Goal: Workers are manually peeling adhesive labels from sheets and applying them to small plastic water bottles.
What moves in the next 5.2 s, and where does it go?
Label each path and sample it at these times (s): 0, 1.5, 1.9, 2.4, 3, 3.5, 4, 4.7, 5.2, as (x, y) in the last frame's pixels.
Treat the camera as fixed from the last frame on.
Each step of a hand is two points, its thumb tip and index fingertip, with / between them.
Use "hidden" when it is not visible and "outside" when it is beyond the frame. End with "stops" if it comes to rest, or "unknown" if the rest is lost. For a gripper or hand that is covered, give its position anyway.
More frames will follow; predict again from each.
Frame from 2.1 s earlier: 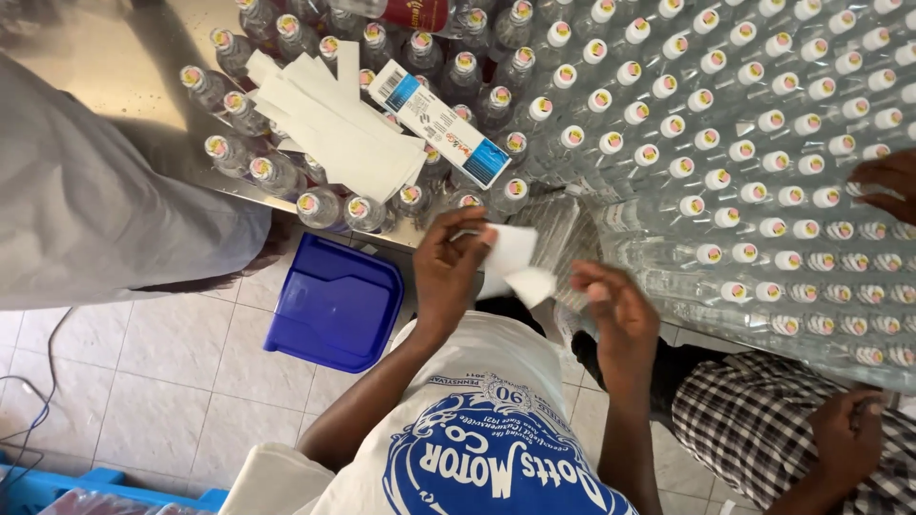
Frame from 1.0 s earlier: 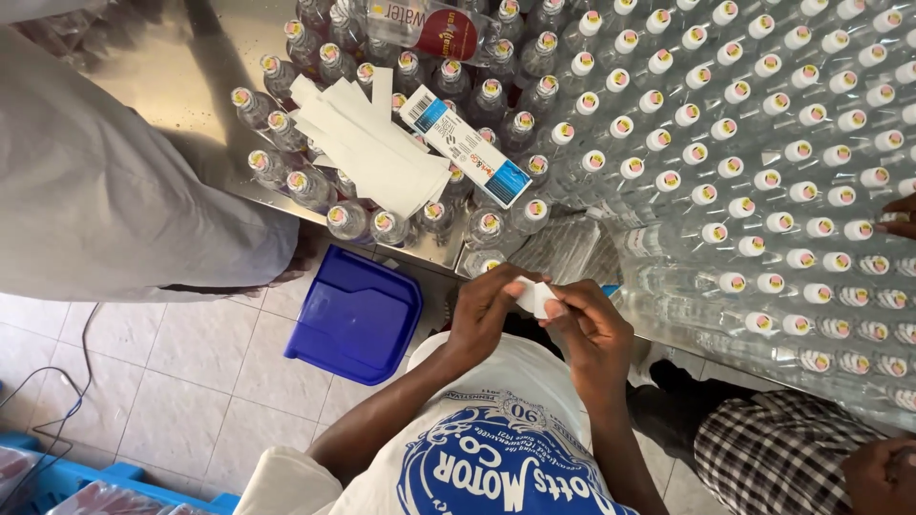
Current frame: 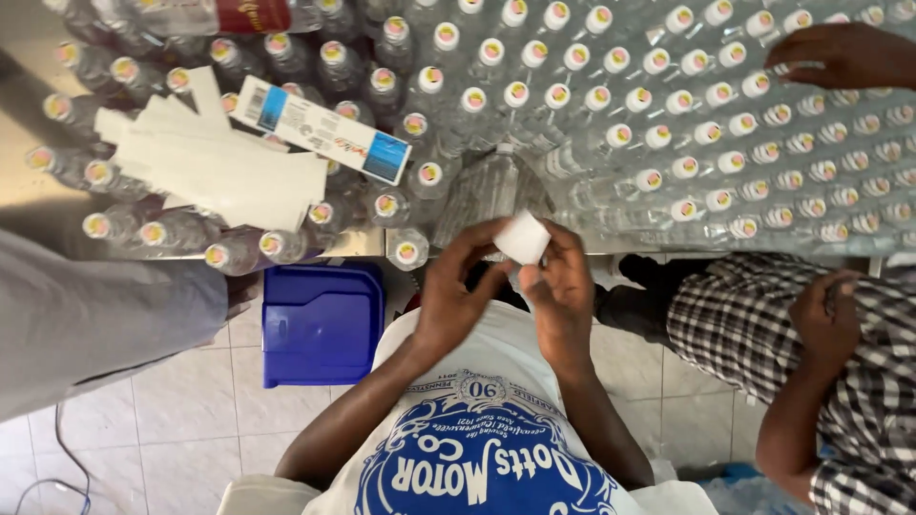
blue and white adhesive label: (522, 239) (548, 245) (508, 240) (505, 235) (503, 236) (502, 238) (539, 272) (556, 246) (529, 306)
small clear water bottle: (498, 186) (498, 186) (498, 186) (498, 186) (498, 186) (498, 186) (522, 222) (470, 219) (473, 237)
left hand: (512, 264)/(503, 219) (538, 316)/(545, 299) (489, 231)/(483, 235) (482, 227)/(476, 229) (481, 228)/(475, 230) (479, 227)/(476, 235) (493, 264)/(489, 252) (498, 200)/(459, 175) (523, 235)/(487, 197)
right hand: (527, 268)/(541, 223) (552, 248)/(556, 243) (519, 246)/(517, 257) (511, 234)/(514, 250) (509, 235)/(511, 255) (503, 236)/(506, 258) (526, 285)/(560, 261) (507, 309)/(537, 271) (522, 310)/(521, 254)

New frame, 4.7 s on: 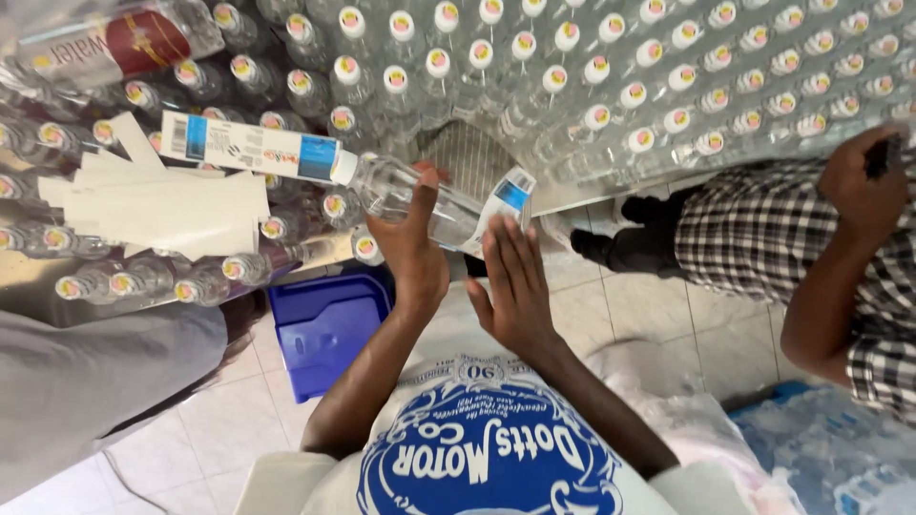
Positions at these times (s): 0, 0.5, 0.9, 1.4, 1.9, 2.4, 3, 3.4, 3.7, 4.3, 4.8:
blue and white adhesive label: (501, 209) (481, 275) (504, 241) (540, 186) (584, 45) outside hidden hidden hidden (248, 155) (256, 157)
small clear water bottle: (422, 203) (424, 223) (544, 242) (620, 209) (583, 194) outside outside outside outside hidden hidden
small clear water bottle: hidden hidden hidden hidden hidden hidden hidden outside outside (478, 207) (470, 171)
left hand: (431, 178)/(392, 163) (455, 206)/(414, 177) (583, 280)/(548, 185) (541, 220)/(528, 174) (564, 226)/(548, 172) (527, 164)/(504, 137) (498, 200)/(462, 160) (492, 208)/(463, 165) (504, 239)/(484, 191) (353, 204)/(337, 178) (323, 191)/(322, 177)
right hand: (468, 283)/(487, 238) (481, 280)/(474, 226) (515, 288)/(560, 201) (600, 226)/(655, 177) (599, 216)/(586, 122) outside outside outside outside (460, 237)/(483, 202) (454, 202)/(489, 164)

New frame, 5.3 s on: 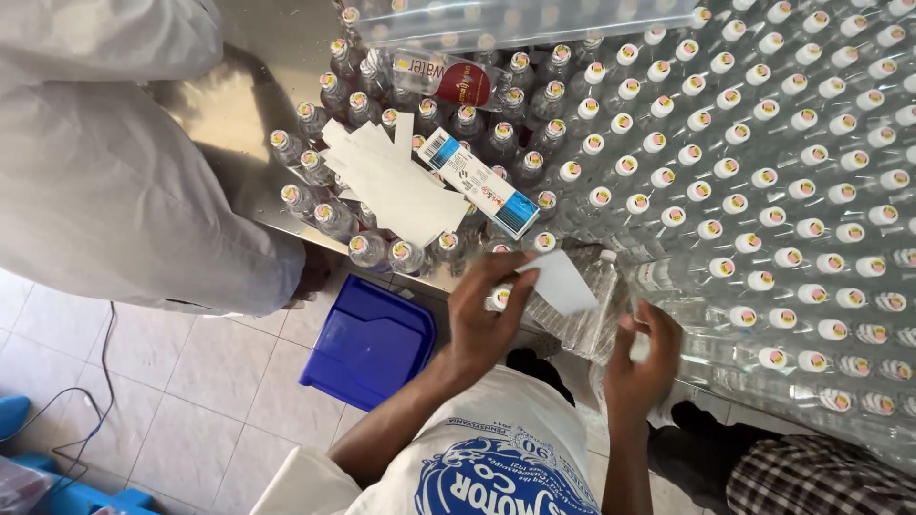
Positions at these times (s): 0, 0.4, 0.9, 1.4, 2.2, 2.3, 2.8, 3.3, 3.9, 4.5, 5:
blue and white adhesive label: (561, 280) (591, 329) (582, 318) (597, 303) (611, 297) (611, 297) (587, 300) (593, 284) (673, 329) (617, 301) (594, 333)
white backing paper strip: (561, 280) (593, 329) (587, 325) (587, 304) (605, 306) (607, 307) (583, 315) (535, 261) (396, 190) stops
left hand: (537, 274)/(531, 256) (571, 320)/(570, 314) (578, 318)/(579, 311) (556, 290)/(559, 278) (562, 311)/(563, 295) (579, 323)/(587, 306) (580, 293)/(605, 285) (512, 229)/(530, 227) (384, 152)/(321, 134) (585, 317)/(586, 302) (574, 333)/(566, 343)
right hand: (621, 318)/(638, 305) (572, 331)/(595, 305) (587, 324)/(595, 310) (630, 319)/(641, 310) (644, 313)/(647, 311) (628, 314)/(635, 312) (582, 312)/(586, 305) (645, 311)/(646, 299) (715, 360)/(721, 354) (614, 355)/(607, 337) (611, 346)/(610, 352)

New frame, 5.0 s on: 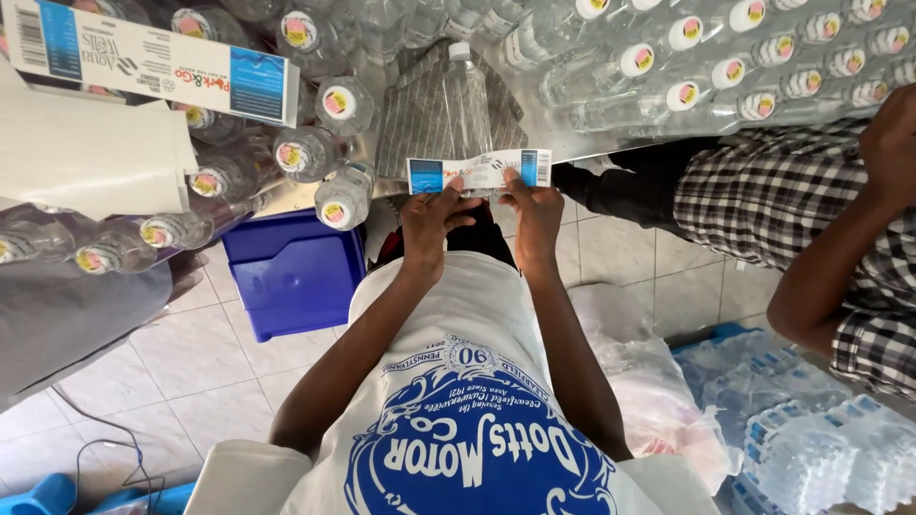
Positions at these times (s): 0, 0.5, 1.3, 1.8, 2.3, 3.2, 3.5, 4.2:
blue and white adhesive label: (479, 172) (473, 171) (473, 170) (484, 174) (544, 233) (505, 263) (549, 146) hidden
small clear water bottle: (467, 114) (467, 114) (467, 114) (478, 120) (479, 194) (500, 218) (663, 179) (789, 36)
left hand: (458, 183)/(457, 197) (462, 176)/(450, 174) (462, 172)/(453, 179) (471, 194)/(457, 183) (443, 161)/(447, 97) (545, 234)/(517, 130) (612, 246)/(578, 131) (614, 169)/(611, 89)
right hand: (507, 170)/(509, 176) (496, 165)/(499, 165) (494, 166)/(497, 165) (483, 188)/(511, 163) (522, 274)/(589, 209) (539, 268)/(544, 194) (598, 233)/(682, 144) (727, 114)/outside

